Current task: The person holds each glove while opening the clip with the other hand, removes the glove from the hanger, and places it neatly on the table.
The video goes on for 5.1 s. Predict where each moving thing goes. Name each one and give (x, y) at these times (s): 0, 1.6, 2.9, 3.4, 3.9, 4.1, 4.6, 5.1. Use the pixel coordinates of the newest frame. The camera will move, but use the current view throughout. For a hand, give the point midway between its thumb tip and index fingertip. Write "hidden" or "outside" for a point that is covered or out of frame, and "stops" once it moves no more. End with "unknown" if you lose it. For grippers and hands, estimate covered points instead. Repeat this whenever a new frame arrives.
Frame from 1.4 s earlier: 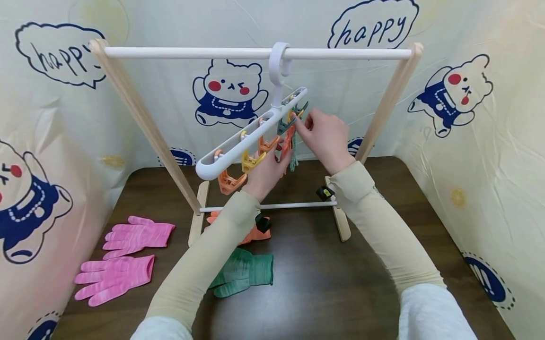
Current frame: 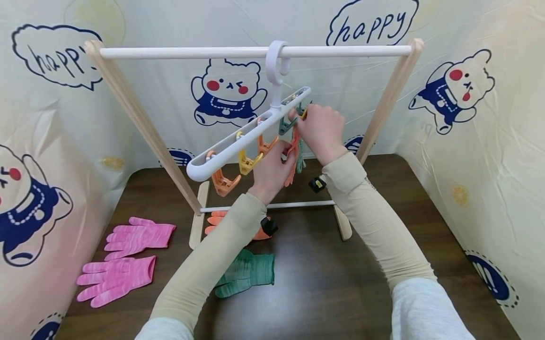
orange knit glove: (293, 157) (288, 160) hidden (286, 168) (280, 174) (277, 175) (273, 178) (272, 181)
white hanger with colored clips: (272, 116) (275, 117) (284, 118) (283, 113) stops
left hand: (285, 151) (280, 163) unknown
right hand: (293, 119) (290, 122) (292, 123) (292, 121) (298, 139) (301, 146) (305, 163) (311, 174)

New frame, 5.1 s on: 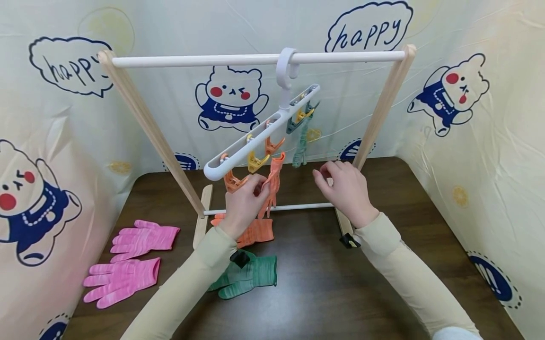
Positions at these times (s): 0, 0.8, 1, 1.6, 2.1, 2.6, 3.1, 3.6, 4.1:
orange knit glove: (273, 183) (275, 188) (278, 188) (296, 186) (305, 188) (314, 195) (321, 224) stops
left hand: (260, 184) (261, 189) (265, 190) (282, 189) (290, 192) (297, 198) (304, 220) (306, 225) (304, 233)
right hand: (311, 176) (324, 190) (327, 193) (333, 195) (338, 196) (340, 197) (340, 199) (340, 199) (344, 197)

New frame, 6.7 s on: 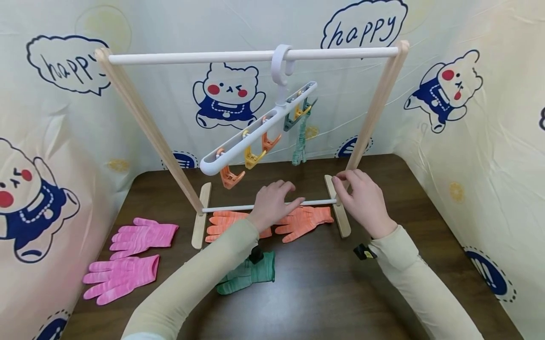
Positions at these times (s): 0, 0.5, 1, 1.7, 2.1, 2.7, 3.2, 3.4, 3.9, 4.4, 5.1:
green knit glove: (301, 143) (301, 143) (301, 143) (300, 138) (302, 140) (306, 145) (305, 147) (305, 147) (305, 149) (307, 154) (305, 158)
left hand: (291, 196) (284, 180) (287, 165) (291, 144) (291, 147) (293, 153) (296, 158) (297, 160) (298, 156) (300, 149) (297, 152)
right hand: (328, 180) (315, 166) (307, 143) (306, 141) (309, 135) (308, 124) stops

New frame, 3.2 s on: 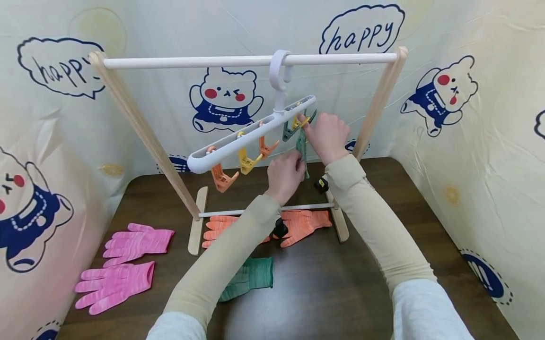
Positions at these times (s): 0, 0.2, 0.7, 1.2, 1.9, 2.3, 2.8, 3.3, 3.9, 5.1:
green knit glove: (303, 151) (303, 151) (304, 153) (305, 158) (303, 162) (303, 167) (299, 173) (295, 176) (294, 184) (292, 208)
left hand: (294, 162) (295, 164) (296, 160) (298, 153) (295, 157) (295, 162) (290, 167) (286, 170) (286, 179) (283, 202)
right hand: (301, 124) (302, 123) (303, 123) (303, 125) (303, 126) (301, 124) (304, 119) (304, 131) (306, 154) (330, 183)

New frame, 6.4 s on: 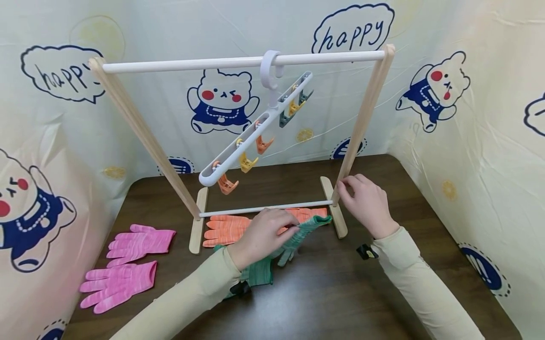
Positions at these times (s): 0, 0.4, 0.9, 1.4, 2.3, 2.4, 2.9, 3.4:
green knit glove: (300, 234) (302, 247) (309, 267) (308, 268) (311, 269) (312, 269) (314, 268) (317, 265)
left hand: (292, 231) (297, 240) (306, 256) (311, 254) (308, 264) (307, 269) (309, 270) (312, 267)

